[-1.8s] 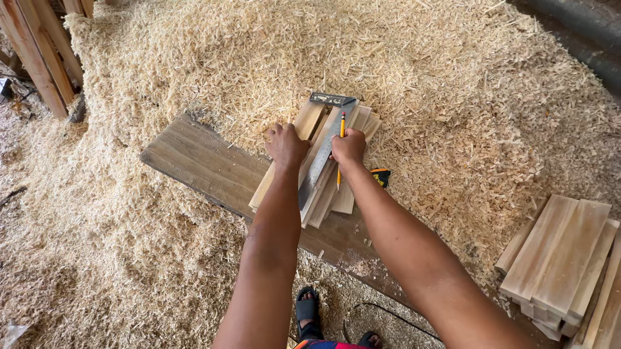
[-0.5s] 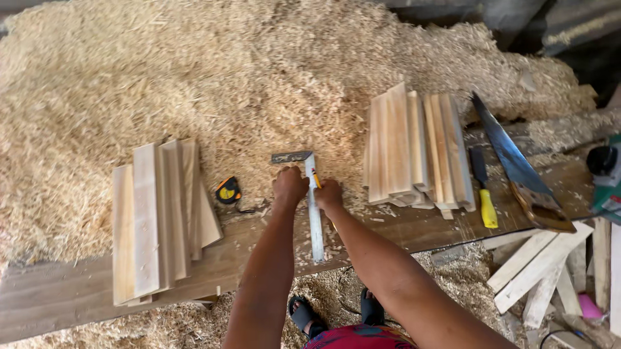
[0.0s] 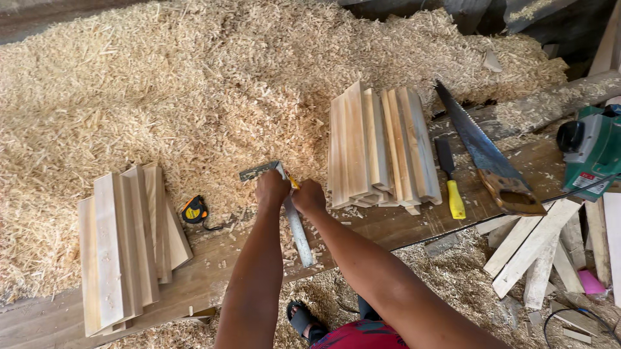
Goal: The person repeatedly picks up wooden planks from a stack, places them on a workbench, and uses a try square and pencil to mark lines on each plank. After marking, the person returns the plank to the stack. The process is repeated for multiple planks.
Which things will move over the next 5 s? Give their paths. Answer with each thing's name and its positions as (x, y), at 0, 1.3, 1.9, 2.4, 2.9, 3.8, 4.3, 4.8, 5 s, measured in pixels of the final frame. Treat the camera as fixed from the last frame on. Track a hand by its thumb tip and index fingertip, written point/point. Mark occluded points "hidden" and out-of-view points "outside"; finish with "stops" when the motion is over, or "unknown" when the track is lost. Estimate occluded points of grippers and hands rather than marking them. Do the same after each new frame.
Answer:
metal try square: (287, 197) (299, 209) (299, 209) (299, 209) (299, 209) (299, 209) (299, 209) (296, 173) (303, 168)
yellow pencil: (302, 195) (365, 158) (357, 154) (310, 161) (289, 185) (287, 189) (313, 213) (321, 190) (319, 181)
short pale wooden plank: (357, 139) (352, 138) (337, 141) (278, 158) (240, 208) (241, 222) (251, 214) (250, 212) (241, 217)
left hand: (285, 183)/(279, 181) (353, 142)/(338, 139) (334, 139)/(327, 138) (287, 158)/(285, 156) (231, 199)/(228, 202) (262, 211)/(251, 199) (283, 208)/(275, 186) (277, 202)/(274, 185) (267, 205)/(265, 191)
right hand: (295, 192)/(299, 193) (359, 145)/(364, 156) (343, 153)/(352, 154) (295, 180)/(308, 164) (289, 206)/(275, 183) (289, 201)/(270, 190) (293, 211)/(306, 200) (304, 189)/(314, 180) (307, 181)/(315, 174)

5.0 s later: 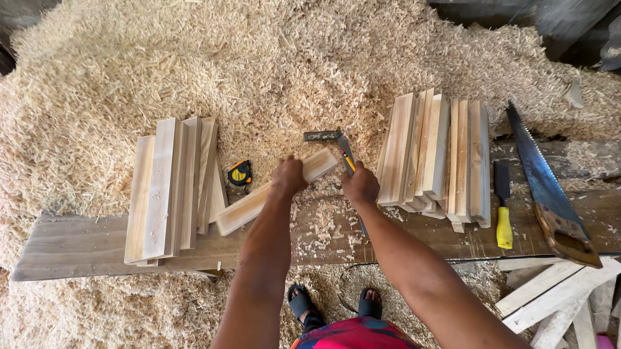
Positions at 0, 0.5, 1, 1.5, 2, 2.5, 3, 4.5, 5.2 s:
metal try square: (347, 158) (323, 181) (322, 192) (326, 194) (329, 201) stops
yellow pencil: (357, 175) (340, 203) (341, 214) (346, 214) (346, 171) (342, 177) (344, 186) (346, 186) (336, 184)
short pale wooden plank: (278, 191) (268, 212) (262, 214) stops
left hand: (300, 186)/(301, 172) (291, 206)/(291, 188) (313, 202)/(307, 167) (313, 199)/(311, 175) (309, 201)/(309, 176) (305, 201)/(310, 177) stops
right hand: (345, 172)/(355, 168) (328, 197)/(335, 184) (325, 207)/(330, 197) (327, 204)/(333, 203) (333, 159)/(330, 165) (330, 169)/(327, 169) (331, 179)/(326, 176) (333, 177)/(330, 177) (326, 179)/(334, 182)

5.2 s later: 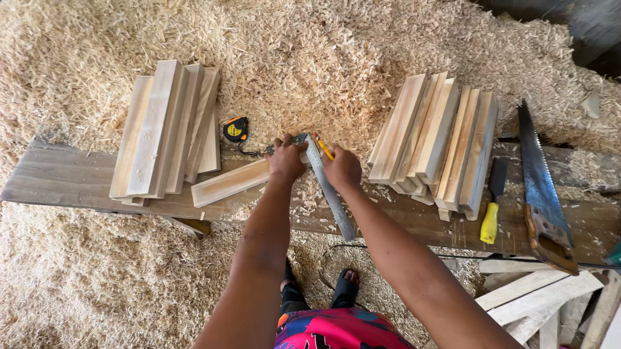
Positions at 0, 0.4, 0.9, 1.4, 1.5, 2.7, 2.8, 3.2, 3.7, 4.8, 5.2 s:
metal try square: (320, 170) (317, 158) (335, 143) (335, 138) (341, 154) stops
yellow pencil: (329, 153) (329, 168) (345, 155) (349, 159) stops
short pale wooden plank: (252, 175) (255, 175) (260, 174) (261, 174) (260, 174) (181, 101) (156, 99) (123, 122) (139, 134) (124, 134) (124, 134)
left hand: (299, 168)/(309, 146) (303, 173)/(309, 142) (296, 177)/(286, 150) (295, 178)/(286, 151) (290, 180)/(282, 152) (231, 113)/(219, 97) (211, 106)/(198, 91) (177, 117)/(164, 114) (186, 132)/(176, 129) (394, 138)/(390, 124) (392, 138)/(383, 126)
right hand: (323, 153)/(330, 156) (318, 173)/(327, 166) (335, 158)/(348, 149) (340, 158)/(350, 144) (326, 164)/(328, 146) (241, 99)/(214, 82) (223, 89)/(192, 77) (182, 108)/(153, 100) (187, 126)/(166, 119) (402, 139)/(396, 123) (402, 148)/(397, 133)

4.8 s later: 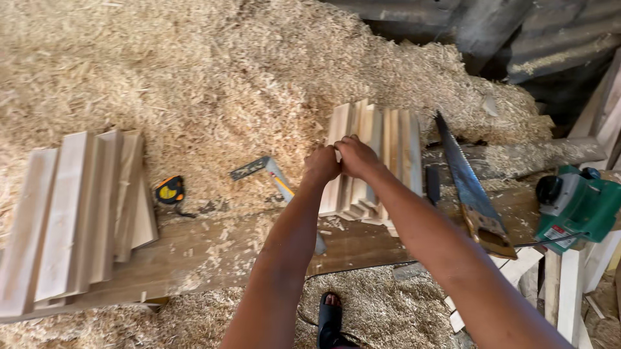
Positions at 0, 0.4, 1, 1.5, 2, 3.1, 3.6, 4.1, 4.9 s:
metal try square: (283, 186) (283, 186) (283, 186) (283, 186) (283, 186) (266, 180) (253, 212) (268, 226) (269, 225)
yellow pencil: (288, 190) (288, 190) (288, 190) (288, 190) (288, 190) (276, 194) (267, 225) (285, 225) (271, 193)
short pale wooden plank: (336, 158) (332, 156) (252, 190) (213, 232) (212, 235) (200, 247) (204, 240) (201, 240) (199, 243)
left hand: (338, 163)/(332, 150) (337, 163)/(326, 152) (249, 204)/(251, 180) (210, 250)/(213, 224) (228, 238)/(221, 213) (237, 180)/(236, 169) (252, 206)/(235, 187) (258, 209)/(243, 186) (261, 208)/(245, 186)
right hand: (345, 163)/(336, 149) (347, 171)/(340, 158) (278, 184)/(270, 175) (242, 224)/(231, 216) (238, 233)/(227, 211) (274, 198)/(282, 189) (264, 227)/(271, 215) (275, 207)/(279, 212) (278, 186)/(273, 187)

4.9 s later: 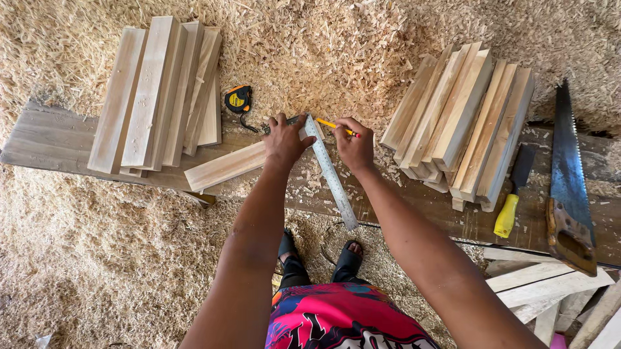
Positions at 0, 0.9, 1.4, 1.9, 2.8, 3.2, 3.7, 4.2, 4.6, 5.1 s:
metal try square: (324, 160) (324, 160) (325, 160) (326, 160) (325, 160) (326, 160) (324, 157) (317, 146) (335, 110) (346, 119)
yellow pencil: (337, 127) (339, 130) (340, 129) (345, 144) (342, 131) (351, 141) (333, 122) (324, 147) (341, 115) (351, 122)
left hand: (315, 143)/(305, 116) (319, 139)/(308, 111) (318, 140)/(307, 112) (318, 140)/(307, 112) (317, 139)/(307, 112) (318, 138)/(307, 110) (319, 139)/(309, 112) (321, 141)/(309, 113) (330, 115)/(327, 85) (323, 124)/(338, 100)
right hand: (340, 124)/(334, 123) (342, 127)/(337, 125) (345, 127)/(338, 125) (346, 142)/(342, 143) (342, 128)/(338, 131) (349, 122)/(354, 138) (327, 129)/(333, 129) (320, 160)/(329, 145) (337, 129)/(345, 116) (344, 135)/(353, 124)

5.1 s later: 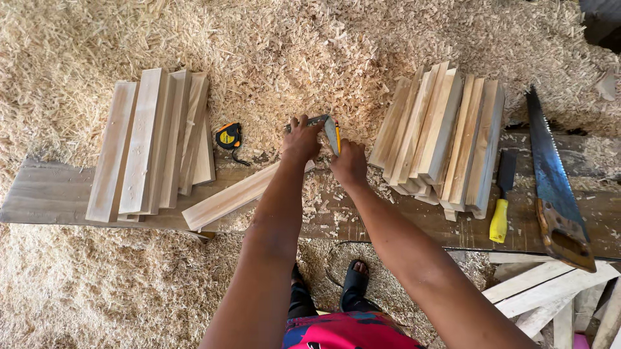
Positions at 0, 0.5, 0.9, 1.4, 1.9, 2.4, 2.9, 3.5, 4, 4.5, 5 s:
yellow pencil: (339, 145) (341, 149) (338, 167) (343, 156) (343, 156) (343, 156) (343, 156) (343, 156) (343, 156) hidden hidden
short pale wooden plank: (248, 191) (248, 191) (248, 191) (251, 190) (258, 186) (249, 170) (113, 114) (101, 143) (115, 148) stops
left hand: (313, 149)/(324, 124) (322, 154)/(327, 128) (299, 148)/(301, 122) (282, 185)/(278, 161) (281, 190)/(279, 159) (282, 169)/(274, 136) (179, 103)/(154, 72) (159, 133)/(138, 113) (170, 137)/(145, 120) (164, 139)/(142, 115) (164, 136)/(137, 122)
right hand: (335, 157)/(341, 146) (337, 162)/(346, 149) (316, 147)/(320, 127) (290, 180)/(282, 155) (294, 183)/(285, 157) (305, 150)/(283, 133) (197, 84)/(159, 64) (162, 106)/(134, 105) (170, 107)/(146, 112) (161, 111)/(139, 113) (156, 130)/(128, 121)

